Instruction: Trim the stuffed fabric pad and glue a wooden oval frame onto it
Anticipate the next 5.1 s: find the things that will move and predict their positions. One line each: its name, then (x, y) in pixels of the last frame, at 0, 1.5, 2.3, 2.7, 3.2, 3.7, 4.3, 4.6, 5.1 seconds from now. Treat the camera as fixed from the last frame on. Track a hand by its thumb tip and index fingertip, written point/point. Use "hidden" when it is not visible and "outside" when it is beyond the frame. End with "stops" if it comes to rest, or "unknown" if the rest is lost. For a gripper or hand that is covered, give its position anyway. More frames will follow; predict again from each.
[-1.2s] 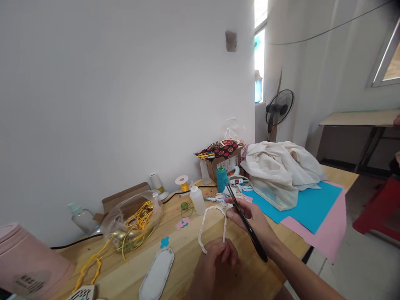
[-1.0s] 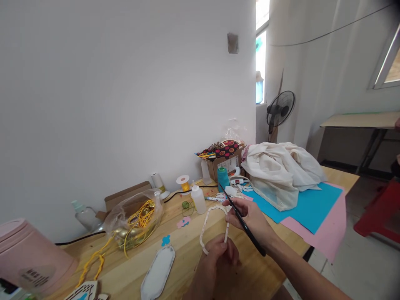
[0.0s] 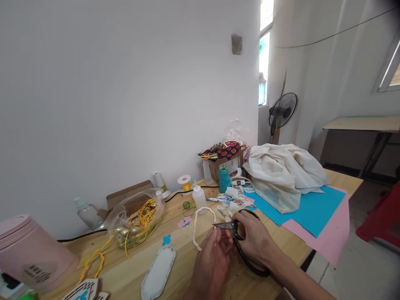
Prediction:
black-handled scissors: (239, 232) (239, 233) (239, 231) (244, 221) (240, 230) (241, 222) (237, 227) (235, 237) (235, 226)
wooden oval frame: (204, 229) (205, 228) (206, 229) (211, 230) (206, 230) (201, 242) (209, 253) (201, 246) (207, 261)
left hand: (218, 226)/(225, 230) (217, 228)/(226, 236) (221, 228)/(225, 235) (224, 230)/(229, 240) (221, 229)/(225, 241) (219, 244)/(225, 253) (221, 251)/(227, 264) (215, 245)/(222, 258) (223, 258)/(228, 271)
right hand: (238, 235)/(233, 228) (238, 234)/(230, 227) (238, 234)/(231, 225) (245, 222)/(237, 212) (242, 231)/(232, 222) (241, 222)/(233, 213) (241, 229)/(231, 220) (239, 239)/(228, 232) (239, 228)/(230, 219)

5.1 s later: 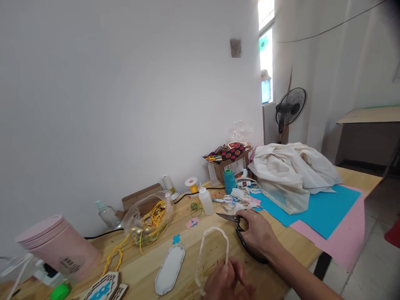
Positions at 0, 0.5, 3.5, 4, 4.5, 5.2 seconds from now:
black-handled scissors: (241, 227) (245, 223) (268, 228) stops
wooden oval frame: (212, 258) hidden hidden (192, 256) (196, 249) (183, 245)
white oval fabric pad: (170, 268) (170, 268) hidden (194, 260) (195, 255) (193, 256)
white glue bottle with yellow label: (206, 201) (206, 201) (206, 201) (206, 201) (205, 203) (180, 207)
right hand: (244, 229)/(235, 220) (237, 224)/(235, 214) unknown

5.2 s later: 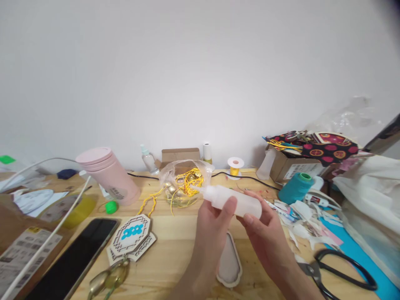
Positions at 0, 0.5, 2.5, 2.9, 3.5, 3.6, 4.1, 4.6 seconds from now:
wooden oval frame: (229, 260) (231, 255) (181, 243) stops
white oval fabric pad: (229, 263) (229, 263) hidden (223, 238) stops
white glue bottle with yellow label: (233, 202) (252, 198) (254, 219) (286, 207) (305, 206) (302, 206) (298, 205) (297, 204)
left hand: (235, 195)/(237, 189) (234, 266)/(218, 223) unknown
right hand: (246, 212)/(246, 192) (261, 202)/(261, 193) (263, 200)/(247, 199) (304, 192)/(283, 187) (328, 191)/(301, 184) (326, 191)/(300, 185) (320, 189)/(297, 184) (319, 188)/(298, 183)

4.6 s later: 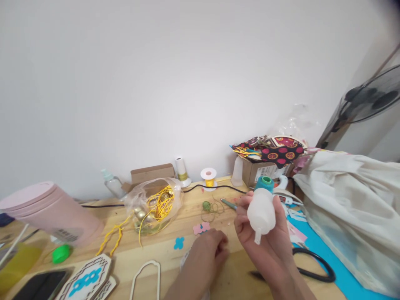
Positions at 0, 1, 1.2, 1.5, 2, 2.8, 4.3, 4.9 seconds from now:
white glue bottle with yellow label: (261, 212) (275, 210) (273, 211) (269, 215) (266, 212) (241, 216) (242, 217) (251, 213)
left hand: (222, 247)/(229, 247) (257, 220)/(257, 213) (246, 239)/(251, 234) (229, 265)/(220, 228) (224, 256)/(225, 258) (192, 241)/(194, 244) (198, 243)/(198, 262) (205, 248)/(204, 252)
right hand: (272, 195)/(255, 193) (286, 193)/(269, 188) (284, 193)/(266, 189) (277, 195)/(258, 191) (276, 194)/(259, 191) (244, 202)/(236, 200) (246, 201)/(237, 201) (256, 196)/(245, 197)

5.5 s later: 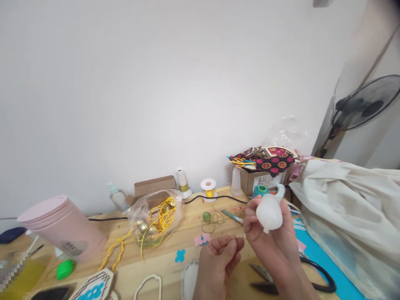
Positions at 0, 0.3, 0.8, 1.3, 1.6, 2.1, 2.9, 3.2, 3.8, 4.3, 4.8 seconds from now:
white glue bottle with yellow label: (269, 212) (270, 213) (267, 214) (266, 214) (265, 214) (266, 214) (268, 215) (269, 216) (259, 213) (227, 230) (191, 238)
left hand: (238, 240)/(233, 236) (239, 241)/(231, 230) (219, 231)/(228, 230) (238, 246)/(234, 244) (225, 238)/(243, 241) (228, 237)/(231, 243) (237, 247)/(230, 235) (234, 246)/(232, 238) (233, 243)/(232, 244) outside/(220, 294) (167, 268)/(178, 264)
right hand: (279, 199)/(264, 195) (280, 199)/(264, 195) (275, 199)/(260, 196) (274, 200)/(260, 198) (276, 199)/(260, 197) (276, 199)/(262, 198) (277, 200)/(263, 197) (277, 200)/(264, 197) (273, 204)/(260, 197) (222, 230)/(222, 216) (177, 250)/(189, 238)

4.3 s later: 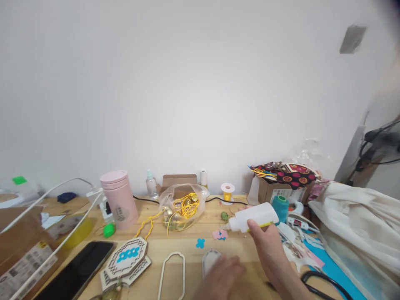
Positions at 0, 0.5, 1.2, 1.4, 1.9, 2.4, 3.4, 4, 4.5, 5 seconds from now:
white oval fabric pad: (211, 265) (211, 265) (211, 265) (217, 275) (217, 276) (219, 275) (222, 277) (221, 275) (219, 261) (222, 263)
white glue bottle with yellow label: (253, 218) (224, 217) (227, 225) (230, 225) (230, 225) (234, 223) (228, 223) (231, 221) (238, 215) (237, 216)
left hand: (238, 288)/(241, 272) (198, 240)/(204, 241) outside/(207, 250) outside/(210, 252) (215, 267)/(215, 253) (214, 274)/(209, 245) (216, 296)/(212, 250) outside/(216, 252) outside/(230, 272) outside/(238, 283)
right hand: (250, 216)/(248, 208) (213, 222)/(220, 219) (215, 228)/(224, 227) (219, 226)/(228, 224) (225, 219)/(228, 219) (231, 214)/(233, 214) (215, 229)/(224, 220) (220, 228)/(227, 219) (231, 217)/(233, 211) (227, 220)/(233, 213)

